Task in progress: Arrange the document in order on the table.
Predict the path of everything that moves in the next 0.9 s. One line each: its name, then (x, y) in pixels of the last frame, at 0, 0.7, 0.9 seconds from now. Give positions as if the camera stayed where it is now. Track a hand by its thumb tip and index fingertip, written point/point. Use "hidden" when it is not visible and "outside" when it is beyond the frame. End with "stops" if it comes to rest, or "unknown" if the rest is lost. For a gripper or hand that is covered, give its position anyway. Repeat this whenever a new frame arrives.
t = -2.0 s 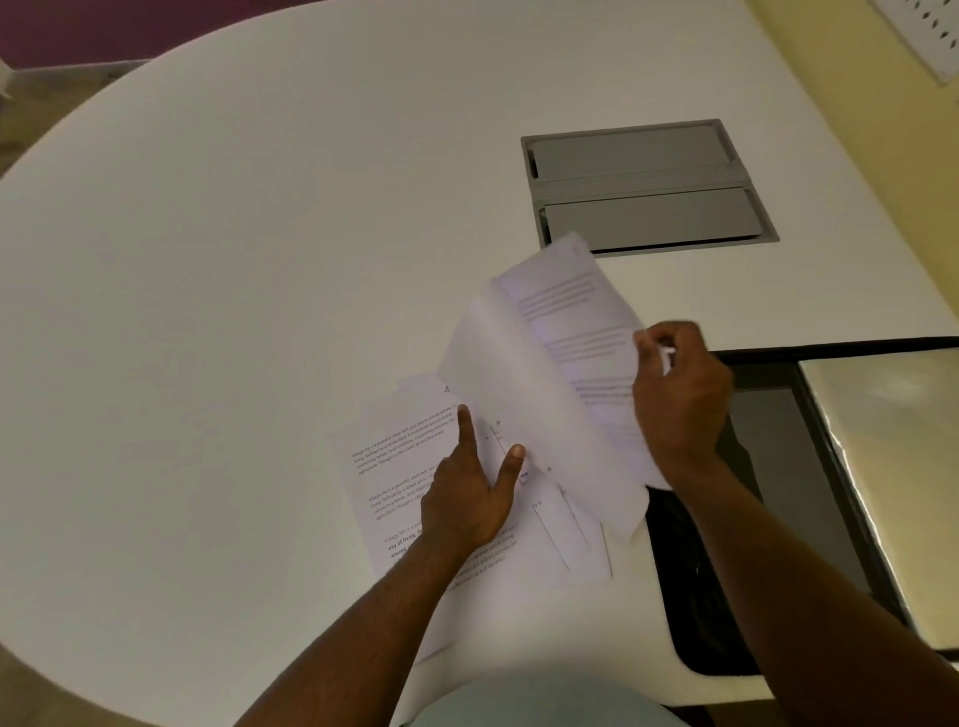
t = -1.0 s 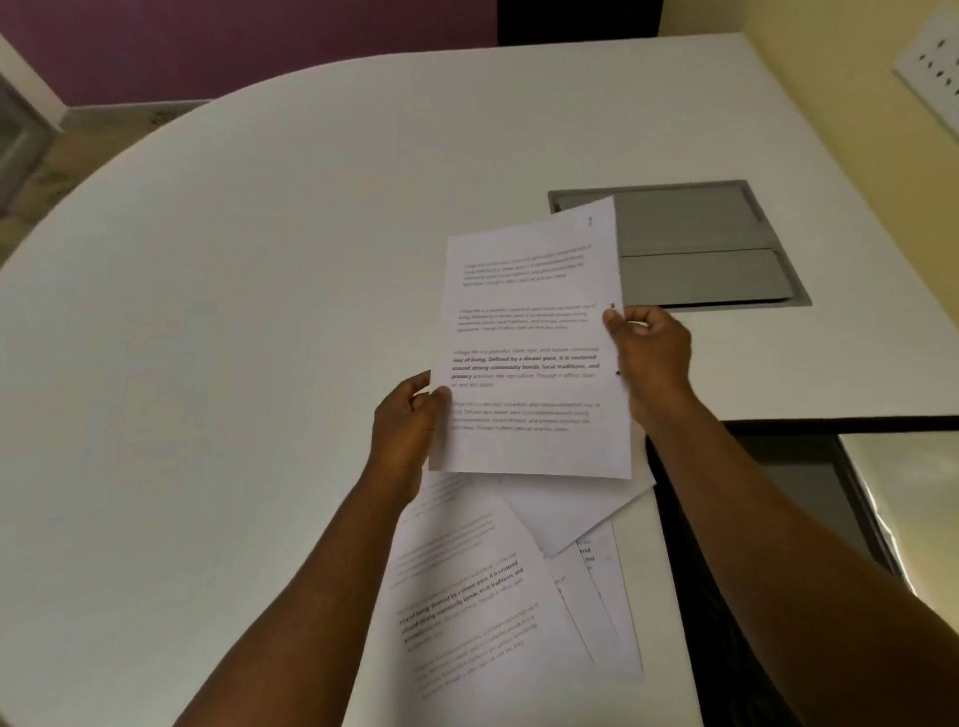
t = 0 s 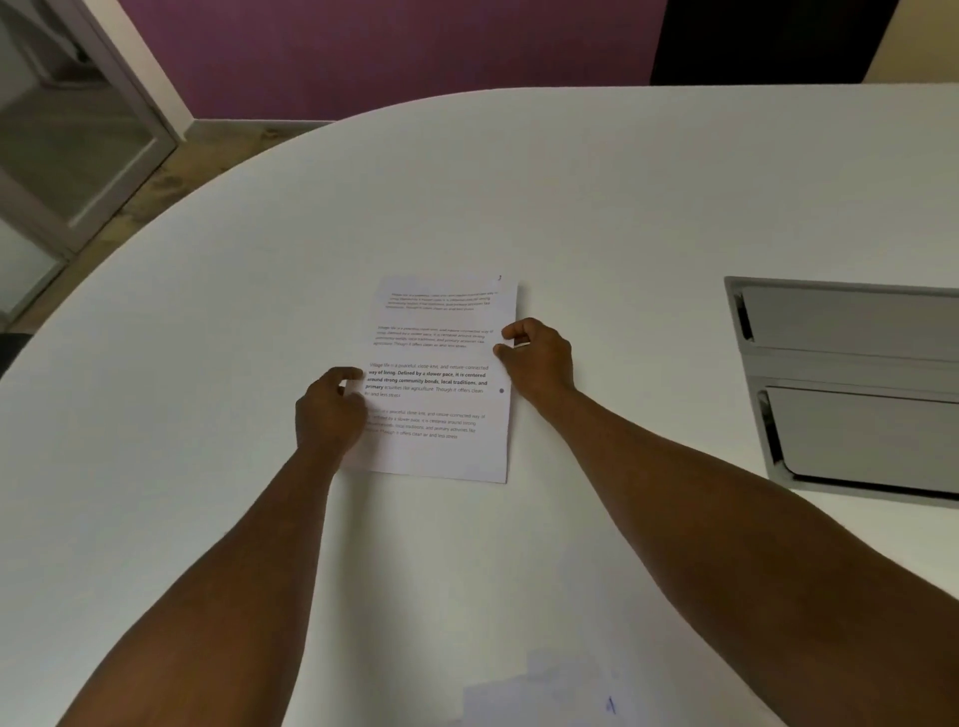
printed sheet numbered 1: (435, 375) (411, 353) (410, 349)
left hand: (350, 395)/(362, 375) (383, 387)/(332, 364) (380, 380)/(333, 357)
right hand: (499, 346)/(506, 337) (422, 393)/(446, 343) (422, 386)/(445, 339)

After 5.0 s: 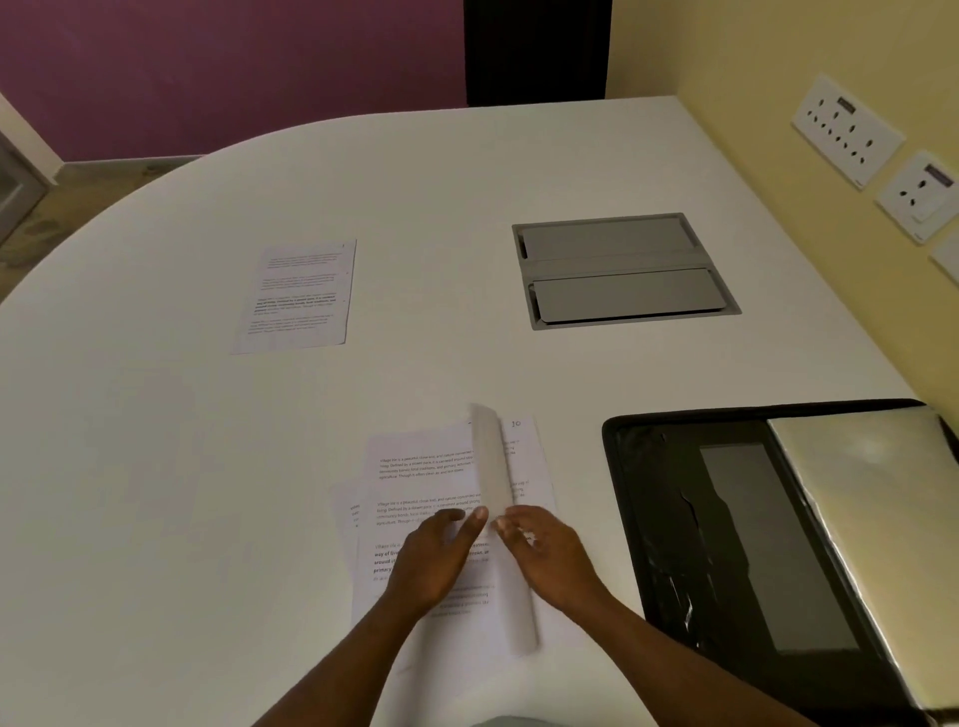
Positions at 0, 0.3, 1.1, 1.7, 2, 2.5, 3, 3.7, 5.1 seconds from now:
printed white sheet: (432, 547) (426, 547) (420, 544) (413, 544) (410, 544) (406, 540) (405, 537) (404, 539) (416, 543)
stack of printed sheets: (509, 540) (502, 538) (504, 545) (494, 546) (487, 546) (491, 547) (489, 547) (492, 549) (502, 546)
left hand: (482, 510)/(468, 512) (468, 524)/(466, 536) (503, 516)/(468, 461) (485, 514)/(475, 532) (483, 516)/(473, 533) (475, 503)/(462, 533) (482, 501)/(457, 530) (466, 510)/(457, 489) (511, 534)/(494, 502)
right hand: (499, 522)/(499, 509) (514, 531)/(511, 523) (512, 527)/(510, 513) (530, 546)/(554, 523) (506, 539)/(511, 559) (532, 523)/(530, 529) (531, 525)/(551, 498) (535, 526)/(528, 530) (539, 519)/(546, 525)

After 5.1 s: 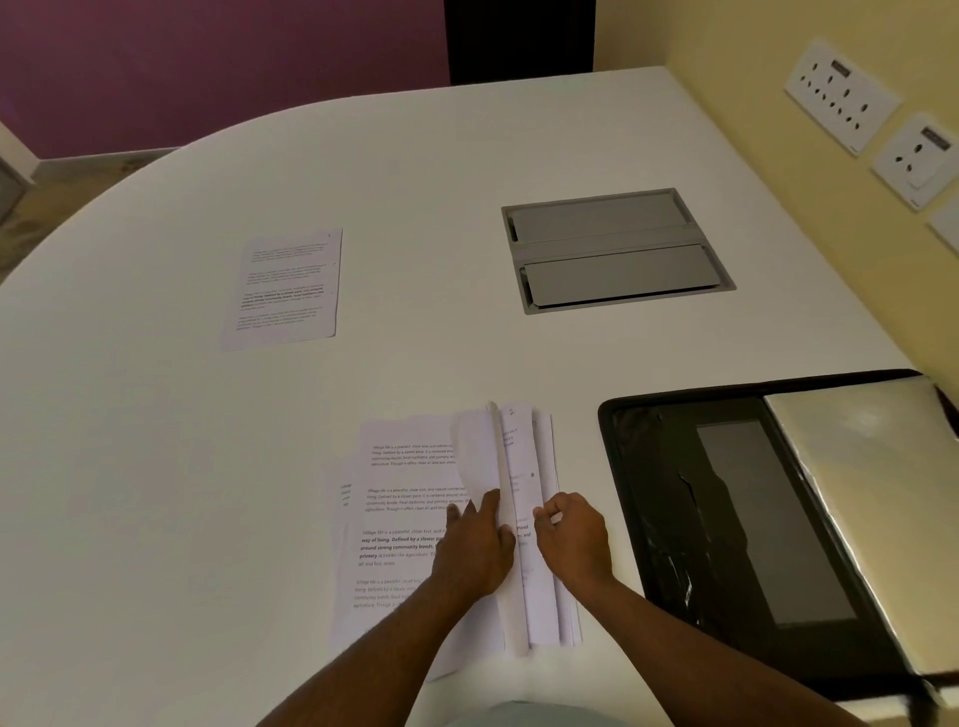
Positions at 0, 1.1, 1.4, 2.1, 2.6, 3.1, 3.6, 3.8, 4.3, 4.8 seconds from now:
printed sheet numbered 2: (530, 525) (578, 297) (504, 303) (412, 278) (397, 278) stops
stack of printed sheets: (502, 532) (544, 532) (544, 532) (544, 532) (544, 532) (544, 532) (544, 532) (544, 532) (544, 532) (515, 527)
left hand: (509, 521)/(492, 489) (497, 431)/(459, 401) (386, 342)/(417, 348) (353, 300)/(351, 288) (388, 306)/(372, 299) (380, 299)/(362, 288) (411, 375)/(394, 359) (419, 450)/(399, 429) (438, 564)/(412, 526) (512, 555)/(495, 504)
right hand: (537, 505)/(544, 511) (664, 287)/(658, 299) (575, 287)/(570, 298) (458, 258)/(457, 266) (420, 280)/(435, 267) (403, 295)/(412, 271) (460, 342)/(467, 337) (489, 423)/(495, 411) (527, 524)/(543, 489) (539, 514)/(541, 511)

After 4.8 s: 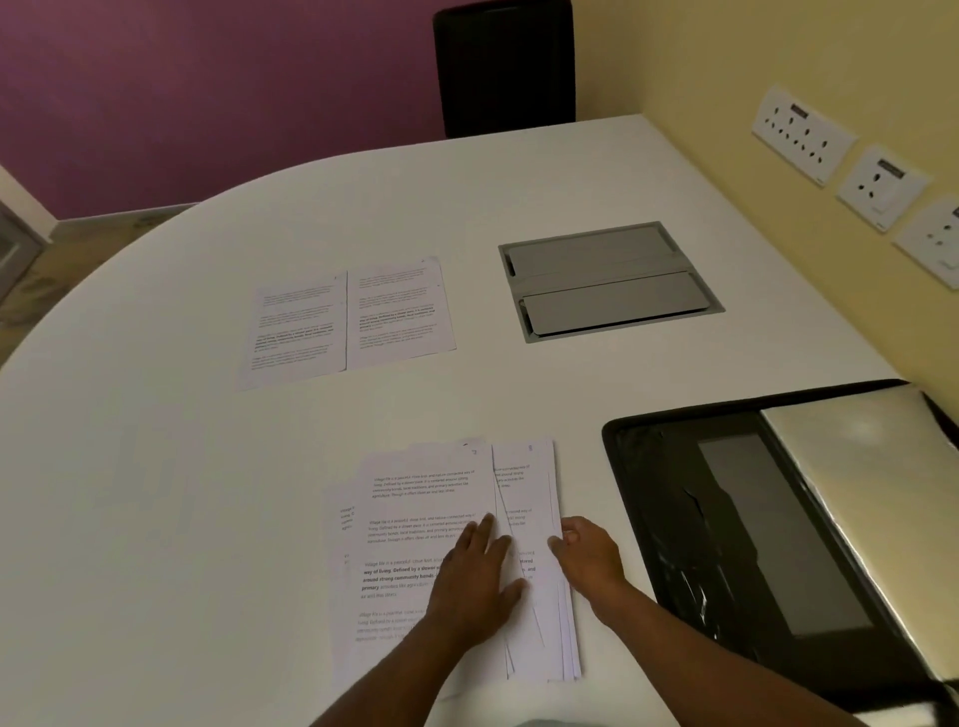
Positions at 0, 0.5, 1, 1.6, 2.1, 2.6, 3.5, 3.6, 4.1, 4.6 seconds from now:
printed sheet numbered 3: hidden hidden hidden (541, 567) (563, 537) (641, 394) (528, 317) (520, 308) (492, 293) (499, 294)
printed white sheet: (427, 562) (417, 571) (414, 566) (412, 566) (399, 561) (431, 550) stops
stack of printed sheets: (527, 555) (526, 564) (519, 568) (498, 563) (486, 549) (520, 551) stops
left hand: (526, 576)/(507, 526) (532, 558)/(514, 543) (526, 547)/(517, 521) (522, 548)/(506, 530) (498, 551)/(494, 531) (540, 504)/(508, 478) (473, 323)/(474, 329) (468, 309)/(468, 312) (459, 282)/(441, 275) (392, 336)/(362, 322)
right hand: (551, 534)/(552, 532) (550, 528)/(538, 540) (539, 537)/(565, 516) (536, 538)/(560, 518) (600, 486)/(607, 500) (699, 358)/(701, 367) (577, 287)/(574, 289) (568, 280)/(564, 280) (523, 269)/(541, 260) (468, 327)/(476, 300)

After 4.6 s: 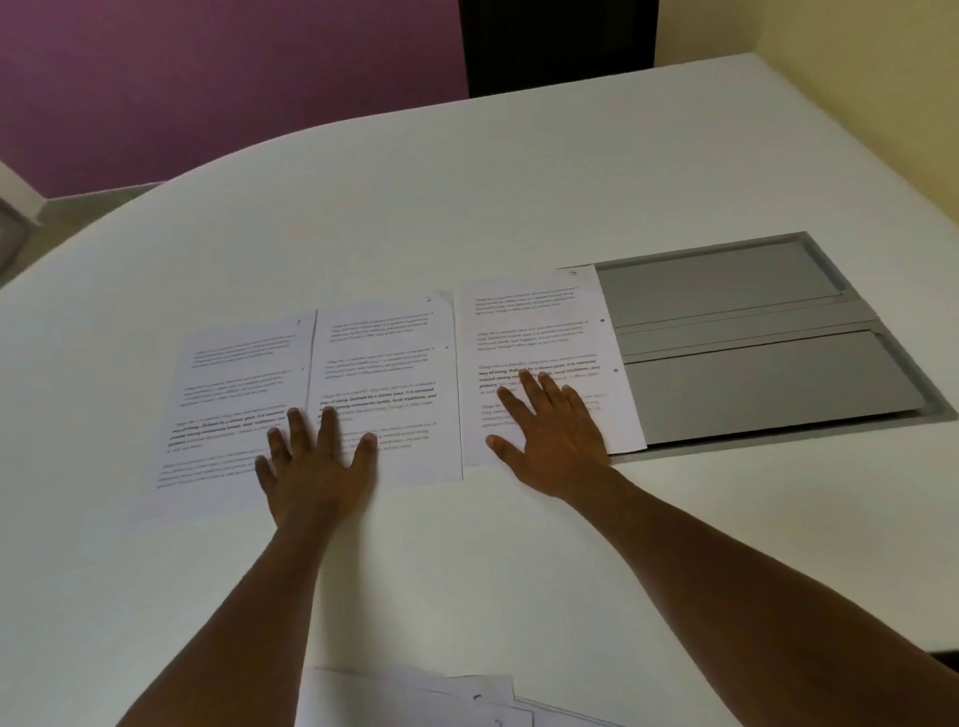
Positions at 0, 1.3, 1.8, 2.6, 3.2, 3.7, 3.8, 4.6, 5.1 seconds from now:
printed sheet numbered 1: (232, 412) (160, 423) stops
printed sheet numbered 2: (384, 390) (306, 405) stops
printed sheet numbered 3: (542, 364) (460, 375) stops
printed sheet numbered 4: hidden hidden hidden hidden outside outside outside outside (721, 671)
printed white sheet: (433, 716) (433, 716) (433, 716) (410, 694) (385, 675) (384, 691) (385, 693) (440, 681) (434, 698)
stack of printed sheets: outside outside outside (548, 715) outside outside stops
left hand: (369, 440)/(325, 409) (312, 519)/(279, 474) outside outside outside outside outside outside outside
right hand: (492, 433)/(505, 379) (408, 540)/(434, 468) outside outside outside outside outside outside outside

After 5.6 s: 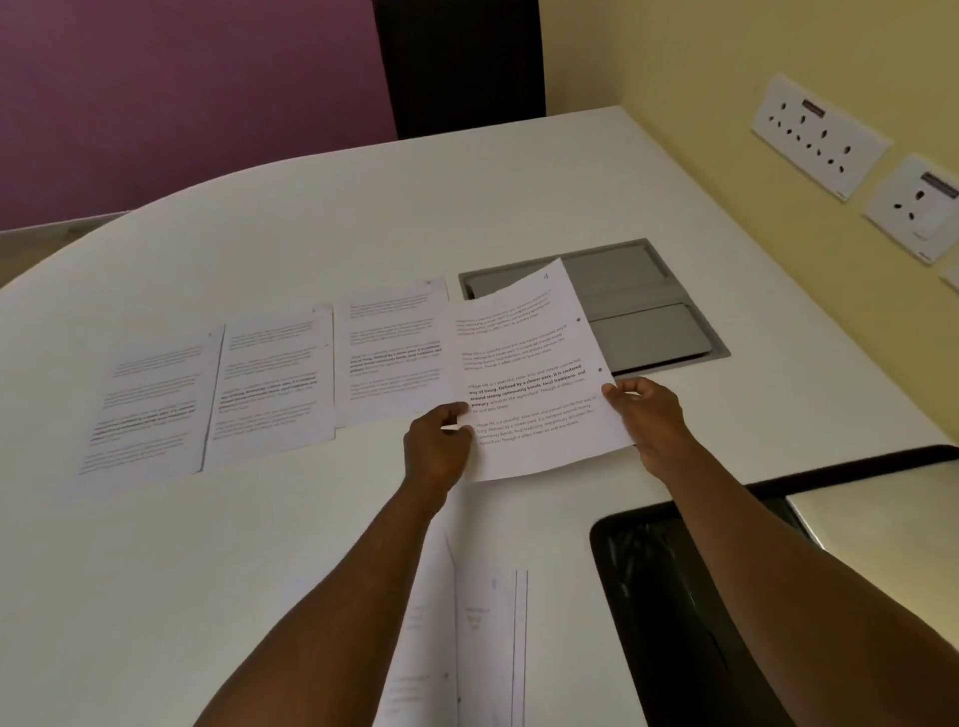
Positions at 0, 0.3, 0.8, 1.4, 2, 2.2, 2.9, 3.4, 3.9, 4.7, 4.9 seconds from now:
printed sheet numbered 4: (532, 375) (520, 333) (511, 321) stops
printed sheet numbered 5: hidden hidden hidden hidden (474, 712) (474, 712) (467, 714) (445, 699) (495, 667) (632, 410) (635, 351)
left hand: (466, 426)/(463, 405) (468, 369)/(467, 353) (480, 356)/(464, 342) (473, 417)/(456, 399) outside/(373, 725) outside outside/(408, 704) outside/(403, 714) outside/(401, 702) (553, 460)/(538, 428) (579, 397)/(572, 376)
right hand: (605, 387)/(607, 392) (582, 339)/(586, 345) (564, 325)/(577, 330) (543, 405)/(555, 395) (517, 684)/(516, 669) (524, 703)/(524, 673) outside outside (600, 654)/(612, 671) (741, 427)/(730, 438) (729, 363)/(724, 371)

